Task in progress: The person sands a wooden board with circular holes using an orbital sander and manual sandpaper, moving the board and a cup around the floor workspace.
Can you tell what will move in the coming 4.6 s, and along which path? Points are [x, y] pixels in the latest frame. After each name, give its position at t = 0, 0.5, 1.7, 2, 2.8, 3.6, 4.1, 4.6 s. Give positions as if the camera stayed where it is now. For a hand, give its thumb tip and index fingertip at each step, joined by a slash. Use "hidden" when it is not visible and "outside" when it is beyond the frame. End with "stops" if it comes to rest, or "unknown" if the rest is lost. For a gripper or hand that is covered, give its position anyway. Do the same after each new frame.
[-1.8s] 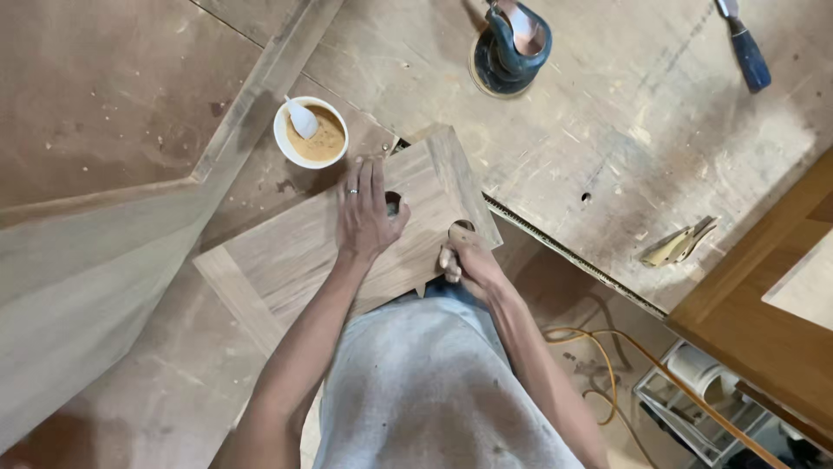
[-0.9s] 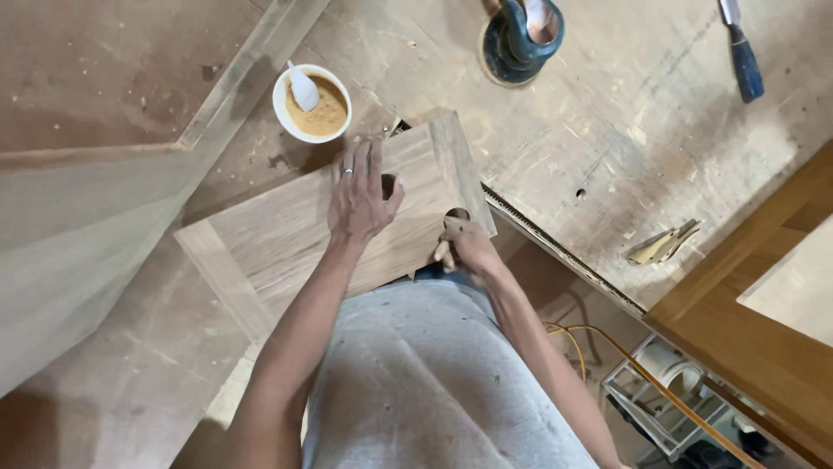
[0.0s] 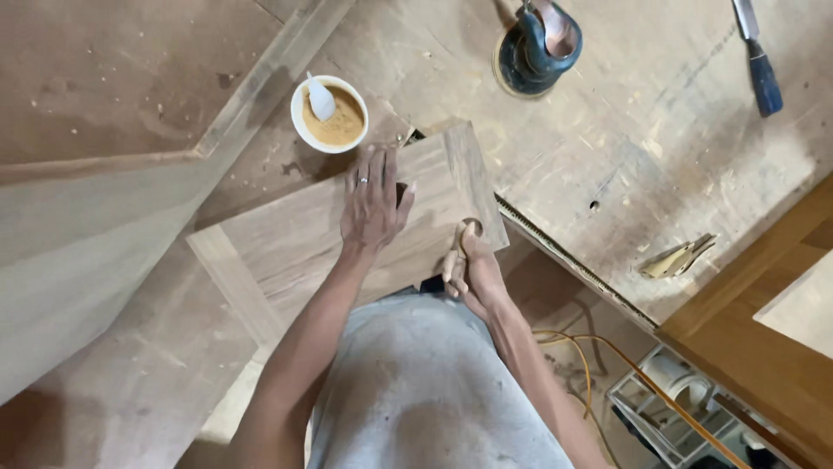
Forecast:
folded tan sandpaper: [459, 242] [462, 233] [529, 271] [512, 269] [471, 240] [535, 262] [545, 238] [564, 235]
left hand: [413, 187]/[395, 149] [411, 177]/[397, 140] [469, 270]/[469, 238] [463, 268]/[468, 244] [434, 274]/[435, 205] [453, 259]/[473, 238] [443, 307]/[441, 301] [398, 260]/[388, 244]
right hand: [469, 225]/[448, 244] [450, 243]/[445, 257] [521, 286]/[519, 248] [496, 271]/[490, 243] [460, 242]/[456, 242] [531, 276]/[525, 247] [533, 242]/[527, 212] [555, 242]/[538, 211]

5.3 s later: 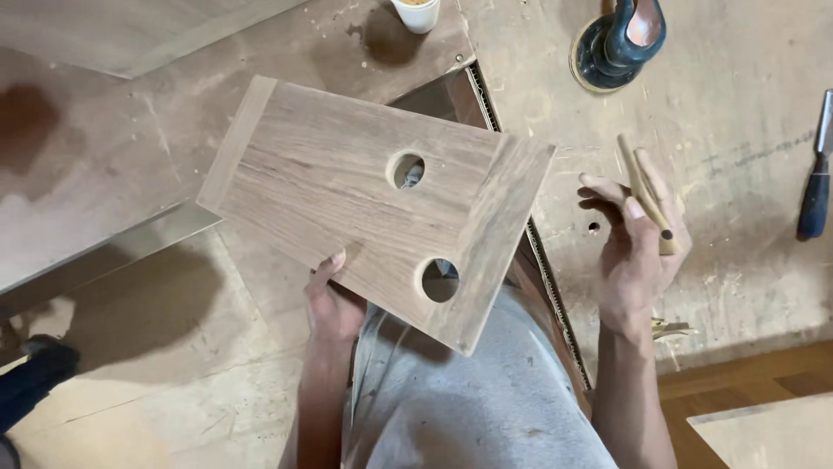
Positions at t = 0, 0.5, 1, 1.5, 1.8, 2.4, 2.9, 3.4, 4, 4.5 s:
wooden board with two round holes: [371, 195] [385, 198] [459, 186] [553, 116] [653, 185] [556, 181] [529, 148] [517, 136] [502, 122] [498, 107]
folded tan sandpaper: [647, 198] [766, 229] [773, 268] [628, 256] [607, 309] [516, 285] [471, 250] [482, 251] [399, 104] [393, 110]
left hand: [344, 256]/[346, 233] [369, 306]/[376, 284] [386, 301]/[386, 320] [468, 213]/[466, 168] [570, 200]/[569, 180] [509, 148]/[512, 144] [455, 77]/[467, 78] [389, 82]/[392, 73] [399, 75]/[395, 78] [396, 70]/[394, 75]
right hand: [634, 206]/[645, 156] [750, 243]/[773, 179] [754, 282]/[766, 217] [613, 257]/[616, 243] [605, 301]/[605, 298] [502, 276]/[521, 272] [470, 232]/[485, 228] [479, 243]/[493, 236] [393, 99]/[378, 94] [376, 111]/[364, 113]

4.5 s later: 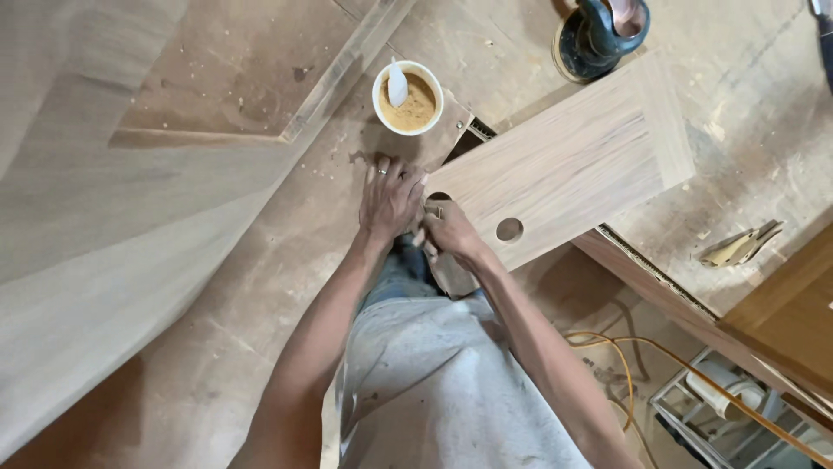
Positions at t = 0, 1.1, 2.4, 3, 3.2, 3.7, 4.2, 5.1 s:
wooden board with two round holes: [553, 176] [545, 168] [530, 186] [527, 182] [523, 188] [519, 189] [511, 196] [503, 224]
folded tan sandpaper: [432, 211] [435, 208] [435, 224] [434, 228] [444, 211] [455, 274] [447, 227] [435, 213]
left hand: [423, 182]/[416, 181] [423, 180]/[411, 184] [419, 186]/[409, 192] [420, 187]/[413, 190] [420, 183]/[411, 189] [415, 188]/[408, 194] [416, 237]/[401, 244] [412, 223]/[413, 234]
right hand: [420, 221]/[409, 228] [444, 230]/[455, 242] [446, 237]/[450, 248] [434, 246]/[436, 249] [455, 209]/[456, 215] [444, 284]/[430, 254] [453, 239]/[437, 225] [438, 225]/[458, 216]

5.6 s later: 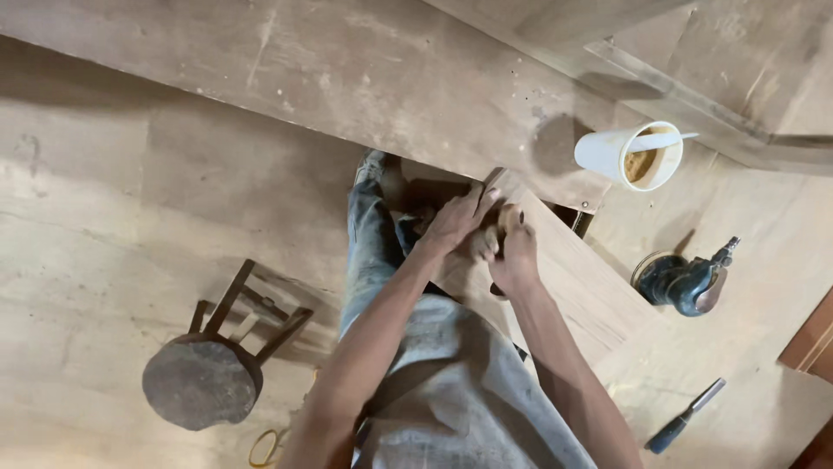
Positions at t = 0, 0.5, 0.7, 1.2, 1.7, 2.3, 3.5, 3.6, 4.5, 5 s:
wooden board with two round holes: [547, 284] [544, 286] [543, 295] [547, 301] [535, 298] [545, 302] [537, 304] [544, 299] [552, 296] [564, 304]
folded tan sandpaper: [510, 218] [504, 241] [506, 240] [518, 232] [498, 250] [514, 251] [489, 240] [507, 238] [562, 317] [562, 306]
left hand: [498, 197]/[487, 199] [488, 204]/[473, 197] [493, 205]/[474, 199] [498, 202]/[474, 196] [483, 208]/[458, 199] [486, 213]/[466, 206] [475, 217]/[453, 206] [468, 220]/[452, 211] [504, 213]/[486, 206] [504, 220]/[481, 193]
right hand: [518, 212]/[499, 228] [498, 227]/[485, 238] [499, 227]/[483, 251] [525, 222]/[498, 226] [486, 255]/[483, 247] [512, 241]/[496, 268] [488, 256]/[495, 260] [501, 265]/[504, 269] [575, 331]/[563, 321] [562, 319]/[565, 298]

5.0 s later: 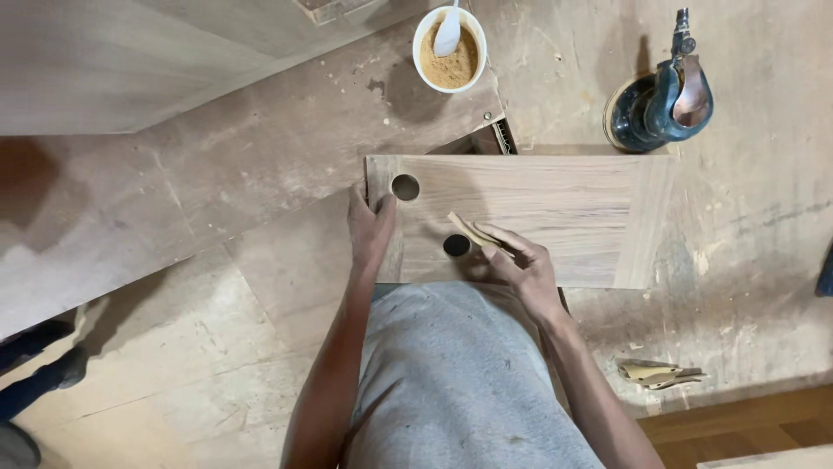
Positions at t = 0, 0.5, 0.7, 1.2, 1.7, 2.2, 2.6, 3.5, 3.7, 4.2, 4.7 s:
folded tan sandpaper: [479, 236] [439, 260] [438, 254] [432, 238] [421, 238] [409, 259] [417, 265] [395, 269] stops
left hand: [388, 197]/[365, 186] [436, 247]/[432, 240] [440, 252]/[436, 252] [432, 245]/[433, 240] [417, 241]/[425, 238] [406, 258]/[410, 255] [410, 261]/[423, 254] [399, 242]/[421, 235] [404, 239]/[418, 229] [389, 252]/[407, 243] [400, 253]/[407, 249]
right hand: [485, 248]/[479, 226] [450, 254]/[444, 250] [451, 262]/[447, 262] [434, 256]/[431, 237] [423, 249]/[419, 230] [414, 263]/[414, 249] [433, 276]/[431, 264] [397, 285]/[420, 256] [394, 282]/[419, 254] [409, 266]/[423, 251] [401, 262]/[415, 247]

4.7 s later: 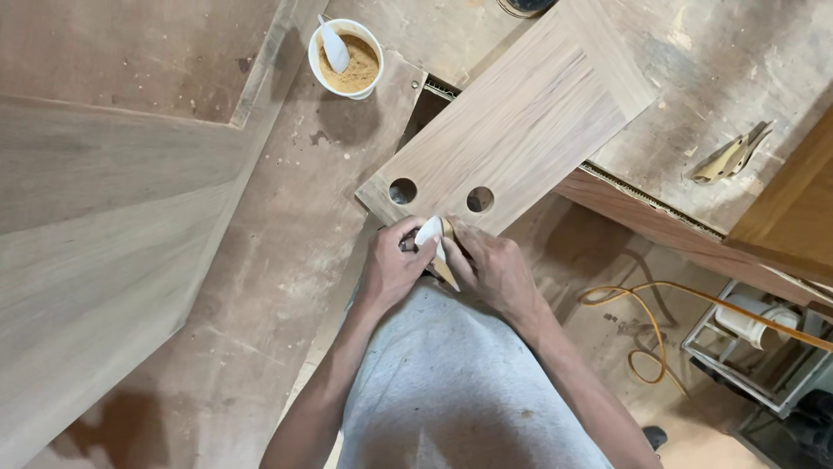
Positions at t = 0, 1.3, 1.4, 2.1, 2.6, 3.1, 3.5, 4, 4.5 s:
folded tan sandpaper: [439, 250] [434, 245] [431, 243] [426, 239] [436, 233] [432, 230] [431, 233] [454, 258] [437, 256]
left hand: [435, 239]/[437, 232] [436, 234]/[439, 230] [435, 233]/[436, 225] [428, 231]/[432, 218] [432, 221]/[442, 201] [430, 226]/[442, 189] [427, 224]/[437, 181] [441, 240]/[436, 237] [435, 247]/[435, 247]
right hand: [442, 245]/[442, 225] [444, 239]/[445, 232] [443, 237]/[443, 235] [441, 243]/[440, 244] [439, 241]/[443, 238] [434, 240]/[441, 235] [434, 245]/[447, 232] [436, 262]/[440, 251] [436, 259]/[426, 272]

